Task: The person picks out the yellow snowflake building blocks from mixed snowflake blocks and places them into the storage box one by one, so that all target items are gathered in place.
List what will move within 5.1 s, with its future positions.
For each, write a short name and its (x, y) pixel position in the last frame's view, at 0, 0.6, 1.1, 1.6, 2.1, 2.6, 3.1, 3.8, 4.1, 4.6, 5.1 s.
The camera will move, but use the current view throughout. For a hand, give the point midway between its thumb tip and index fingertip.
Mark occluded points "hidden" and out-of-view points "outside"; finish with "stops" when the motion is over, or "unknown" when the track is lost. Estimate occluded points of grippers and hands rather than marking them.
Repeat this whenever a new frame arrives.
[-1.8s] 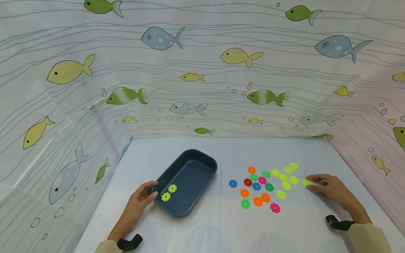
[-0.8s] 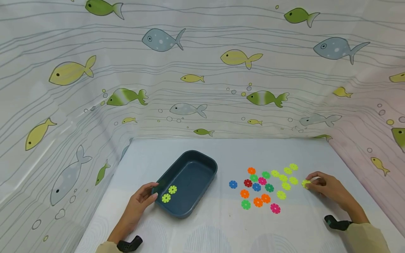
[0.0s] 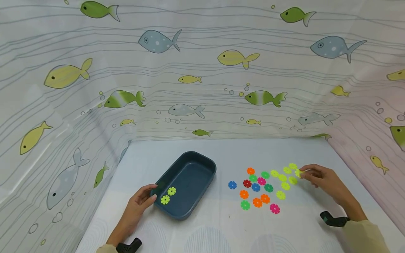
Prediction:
yellow snowflake block: (299, 174) (288, 170) (279, 169) (271, 168) (261, 167) (251, 167) (241, 166) (231, 165) (226, 164) (217, 164) (207, 168)
right hand: (300, 173) (288, 170) (278, 170) (269, 169) (260, 167) (250, 166) (240, 166) (229, 165) (224, 163) (215, 164) (204, 167)

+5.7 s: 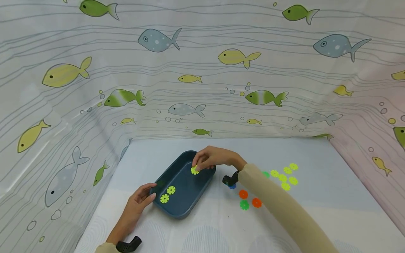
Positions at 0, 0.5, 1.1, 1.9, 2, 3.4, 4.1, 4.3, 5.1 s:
yellow snowflake block: (195, 170) (188, 172) (182, 172) (180, 176) (180, 176) (176, 181) stops
right hand: (191, 169) (183, 170) (177, 171) (175, 175) (175, 175) (170, 174) (192, 166) (203, 162) (237, 165)

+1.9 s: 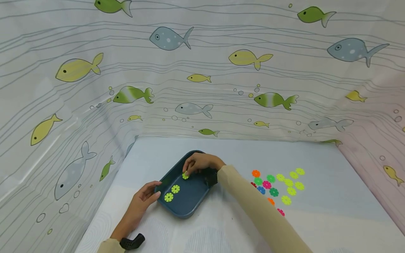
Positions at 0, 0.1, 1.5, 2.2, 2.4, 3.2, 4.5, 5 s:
right hand: (181, 174) (180, 175) (175, 173) (198, 166) (210, 163) (244, 167) (294, 183) (296, 186)

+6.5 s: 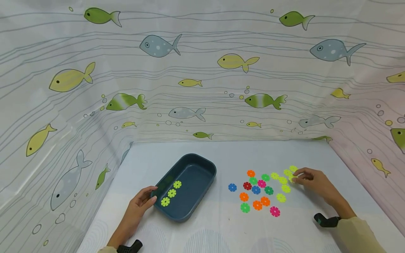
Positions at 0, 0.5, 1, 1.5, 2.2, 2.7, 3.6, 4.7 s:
yellow snowflake block: (292, 179) (288, 174) (284, 172) (276, 169) (265, 166) (255, 165) (238, 161) (215, 165)
right hand: (290, 179) (288, 174) (282, 172) (276, 169) (264, 167) (254, 166) (236, 161) (212, 164)

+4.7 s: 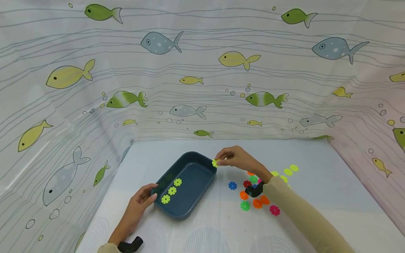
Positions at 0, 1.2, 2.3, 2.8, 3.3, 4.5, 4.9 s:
yellow snowflake block: (215, 163) (197, 166) (187, 168) (183, 170) (183, 174) stops
right hand: (213, 163) (194, 165) (182, 168) (178, 169) (178, 173) (178, 168) (190, 164)

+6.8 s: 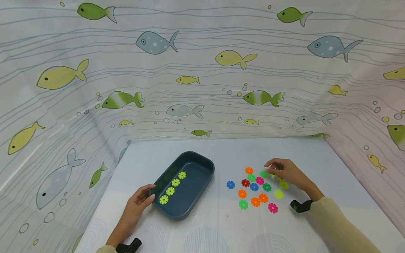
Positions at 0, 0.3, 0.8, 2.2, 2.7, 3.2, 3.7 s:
yellow snowflake block: (291, 166) (291, 166) (291, 165) (292, 164) (290, 160) (284, 159) (276, 159)
right hand: (264, 170) (277, 167) (287, 166) (290, 164) (289, 159) (283, 158) (275, 158)

